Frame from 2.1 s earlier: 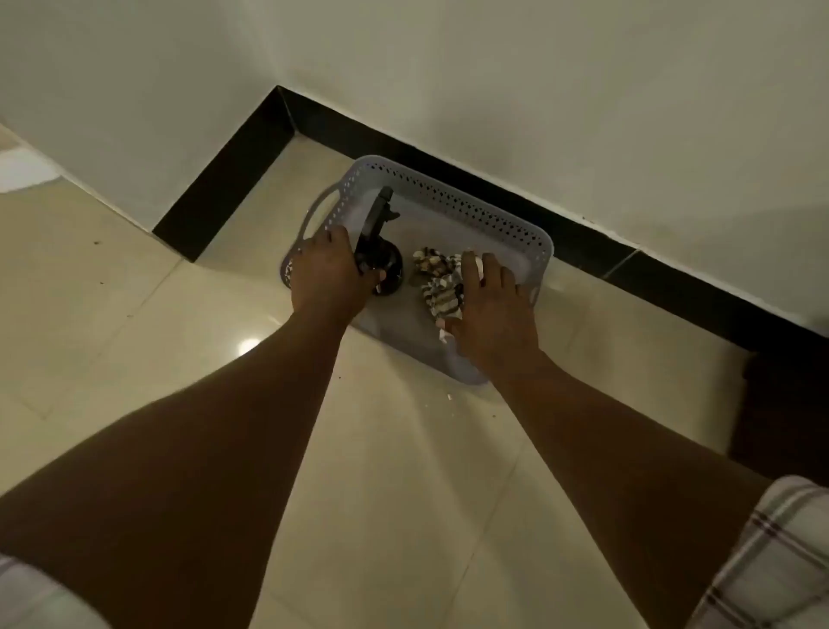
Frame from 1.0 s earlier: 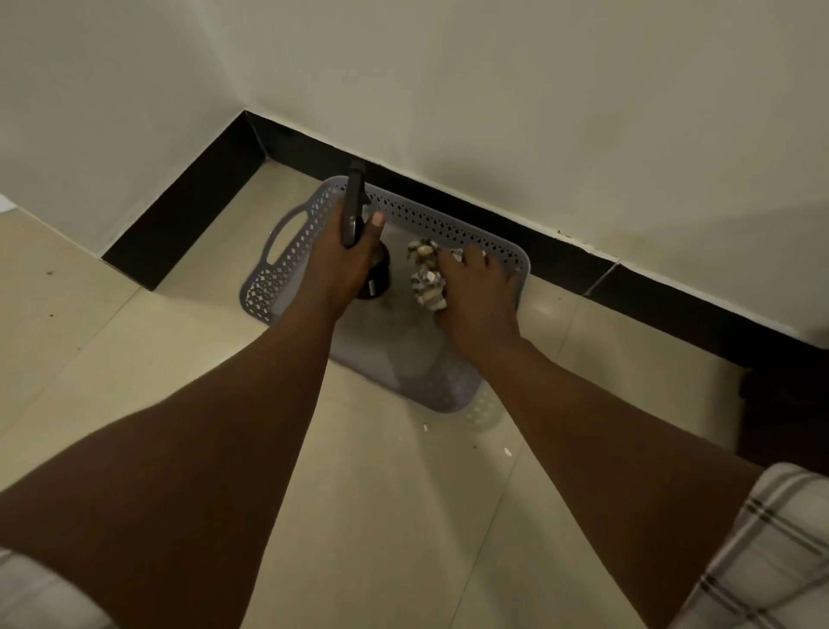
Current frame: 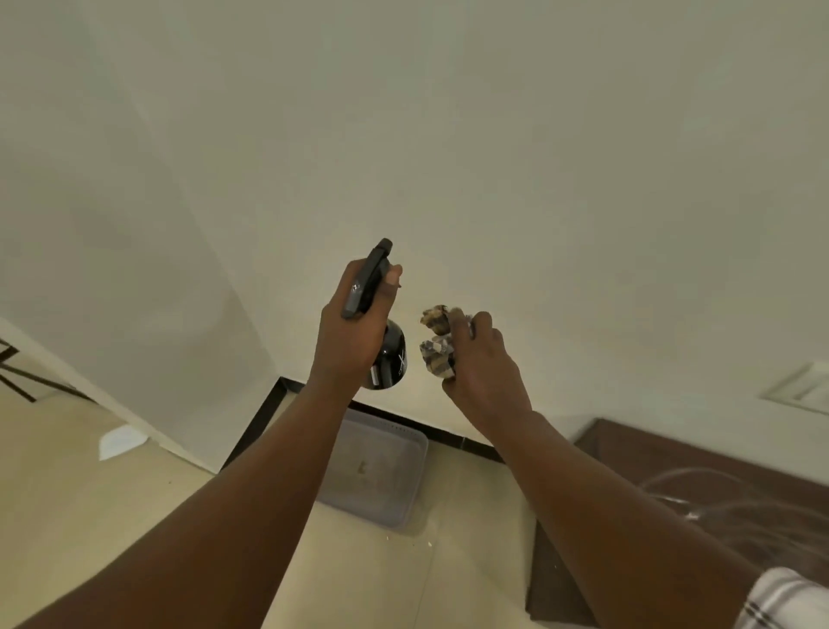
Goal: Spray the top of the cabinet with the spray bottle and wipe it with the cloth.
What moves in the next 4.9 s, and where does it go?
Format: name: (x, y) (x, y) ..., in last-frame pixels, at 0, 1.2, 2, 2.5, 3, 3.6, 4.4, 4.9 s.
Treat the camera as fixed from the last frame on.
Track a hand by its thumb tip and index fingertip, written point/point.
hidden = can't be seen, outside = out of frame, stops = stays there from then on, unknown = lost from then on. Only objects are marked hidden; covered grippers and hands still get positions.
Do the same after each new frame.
black spray bottle: (380, 324) (689, 86) (800, 530) (816, 617) (754, 627) outside outside outside
checkered cloth: (442, 340) outside outside outside outside outside outside outside
left hand: (393, 273)/(395, 273) outside outside outside (807, 577)/(786, 575) (755, 608)/(747, 608) outside outside
right hand: (456, 376)/(453, 319) outside outside outside outside outside outside outside

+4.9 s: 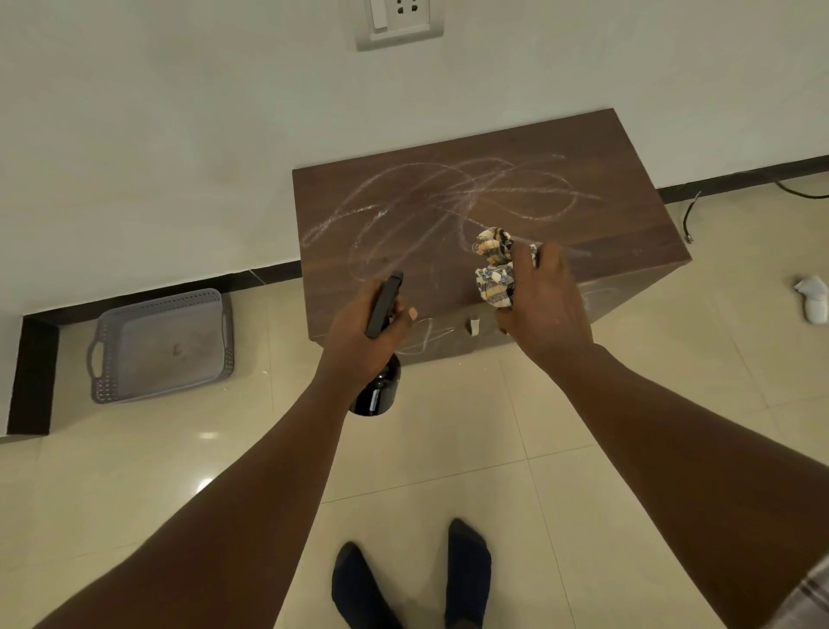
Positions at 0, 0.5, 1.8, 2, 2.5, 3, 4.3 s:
black spray bottle: (378, 353) (431, 334) (265, 321) (254, 317) (269, 304) (293, 294) (287, 260)
checkered cloth: (499, 267) (540, 273) (349, 269) (296, 269) (365, 233) (400, 251) (441, 155)
left hand: (411, 308)/(402, 305) (465, 298)/(455, 294) (271, 288)/(266, 276) (259, 285)/(254, 272) (273, 271)/(268, 260) (298, 258)/(293, 249) (295, 229)/(290, 217)
right hand: (505, 307)/(516, 252) (540, 317)/(560, 262) (364, 297)/(351, 254) (318, 296)/(291, 259) (380, 252)/(369, 229) (404, 275)/(398, 252) (455, 184)/(441, 158)

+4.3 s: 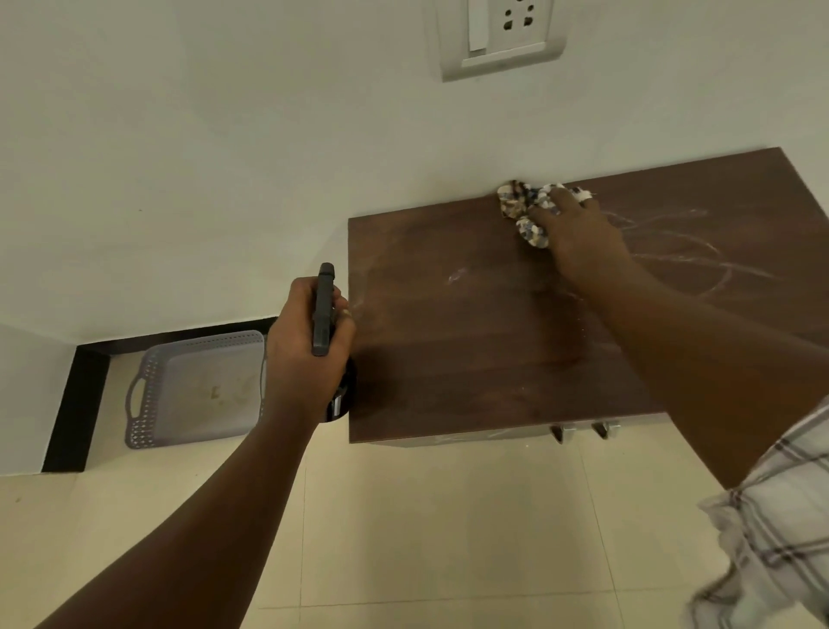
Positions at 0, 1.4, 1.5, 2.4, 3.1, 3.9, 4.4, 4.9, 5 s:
black spray bottle: (330, 350) (480, 312) (489, 321) (497, 365) (391, 378) (395, 336) (397, 323) (399, 302) (394, 309)
checkered cloth: (535, 208) (815, 288) (826, 303) (708, 349) (524, 346) (751, 282) (576, 263) (594, 233) (642, 221)
left hand: (344, 310)/(339, 294) (495, 261)/(494, 251) (506, 268)/(503, 258) (514, 304)/(507, 297) (403, 319)/(395, 315) (402, 287)/(396, 272) (404, 277)/(399, 258) (403, 257)/(399, 241) (398, 263)/(391, 246)
right hand: (551, 245)/(534, 211) outside/(816, 302) outside (716, 395)/(698, 349) (527, 380)/(516, 355) (756, 320)/(749, 287) (567, 276)/(569, 251) (593, 250)/(586, 230) (654, 246)/(640, 220)

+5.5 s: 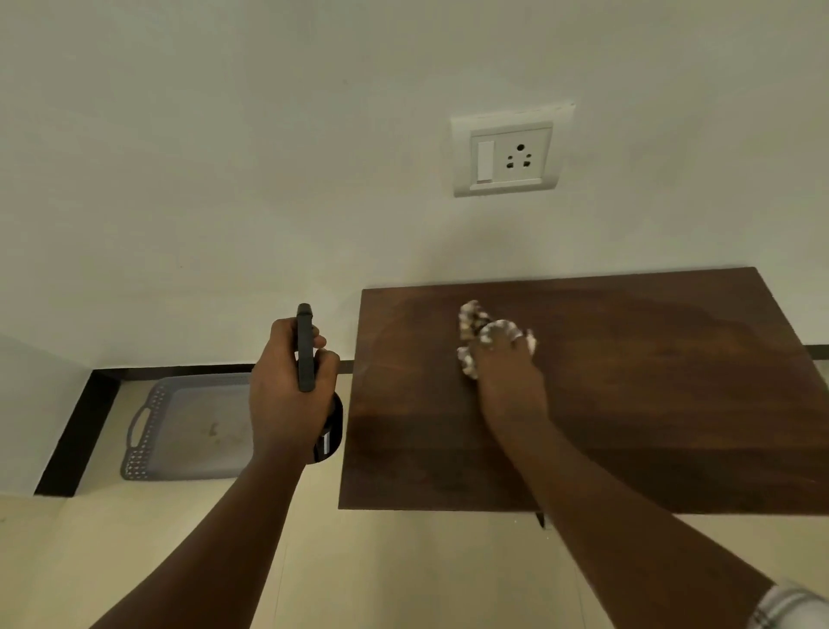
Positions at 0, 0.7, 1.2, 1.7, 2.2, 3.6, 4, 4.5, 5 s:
black spray bottle: (317, 390) (281, 369) (361, 370) (426, 416) (433, 429) (462, 450) (386, 404) (321, 370) (274, 379)
checkered cloth: (487, 337) (403, 301) (617, 300) (733, 380) (553, 442) (810, 395) (729, 323) (528, 288) (364, 312)
left hand: (324, 350)/(316, 331) (289, 330)/(280, 315) (368, 332)/(365, 316) (436, 368)/(433, 361) (444, 379)/(439, 368) (469, 396)/(468, 382) (388, 356)/(382, 345) (326, 330)/(319, 317) (285, 342)/(274, 328)
right hand: (476, 353)/(482, 326) (397, 312)/(401, 290) (624, 322)/(616, 300) (730, 414)/(724, 389) (537, 481)/(543, 457) (825, 440)/(817, 416) (723, 366)/(733, 331) (523, 313)/(516, 290) (368, 326)/(349, 312)

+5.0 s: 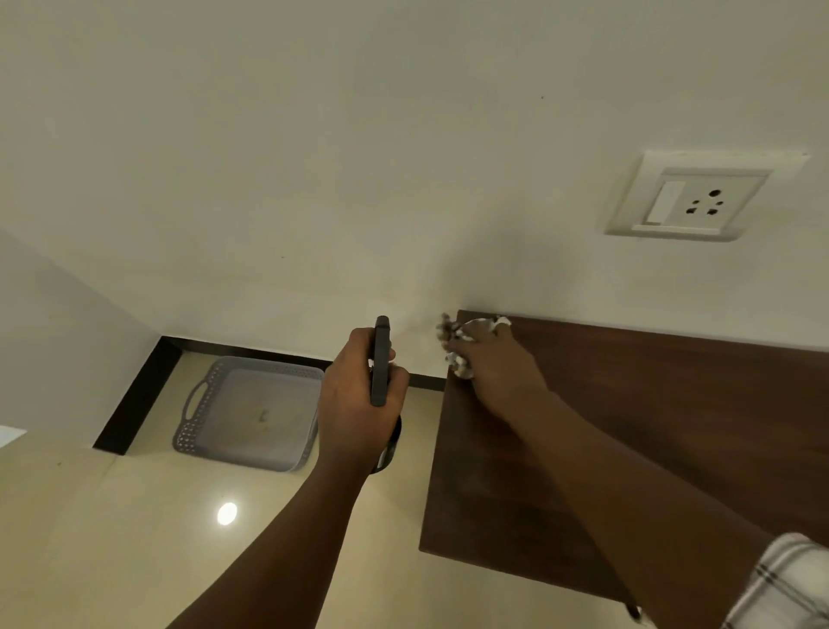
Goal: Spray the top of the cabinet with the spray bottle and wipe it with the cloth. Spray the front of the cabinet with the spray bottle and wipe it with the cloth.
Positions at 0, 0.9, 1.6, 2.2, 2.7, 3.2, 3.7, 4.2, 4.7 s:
black spray bottle: (383, 402) (526, 538) outside outside outside outside outside outside outside
checkered cloth: (466, 338) (663, 575) outside outside outside outside outside outside outside
left hand: (398, 363)/(392, 347) (539, 477)/(535, 458) (614, 605)/(615, 603) outside outside outside outside outside outside
right hand: (470, 354)/(449, 335) (687, 622)/(642, 568) outside outside outside outside outside outside outside

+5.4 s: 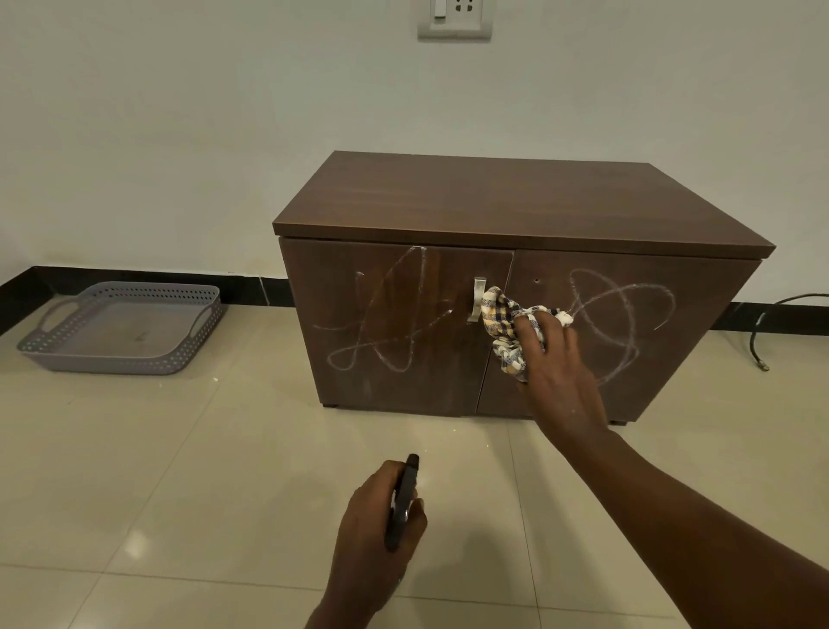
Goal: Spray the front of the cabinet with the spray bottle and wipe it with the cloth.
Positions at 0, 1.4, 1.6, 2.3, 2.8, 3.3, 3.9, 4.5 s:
black spray bottle: (399, 525) (301, 388) (289, 393) (264, 410) (278, 416) (292, 423) (342, 414) (378, 394)
checkered cloth: (516, 329) (380, 259) (346, 266) (324, 350) (353, 394) (398, 399) (473, 370) (484, 330)
left hand: (420, 507)/(418, 496) (319, 355)/(315, 340) (304, 361)/(301, 348) (279, 379)/(273, 364) (294, 385)/(287, 370) (308, 392)/(304, 379) (361, 383)/(358, 373) (398, 361)/(391, 344)
right hand: (519, 385)/(523, 323) (399, 289)/(378, 241) (372, 295)/(341, 248) (345, 404)/(318, 364) (385, 452)/(357, 421) (425, 447)/(391, 419) (518, 406)/(481, 385) (527, 356)/(482, 333)

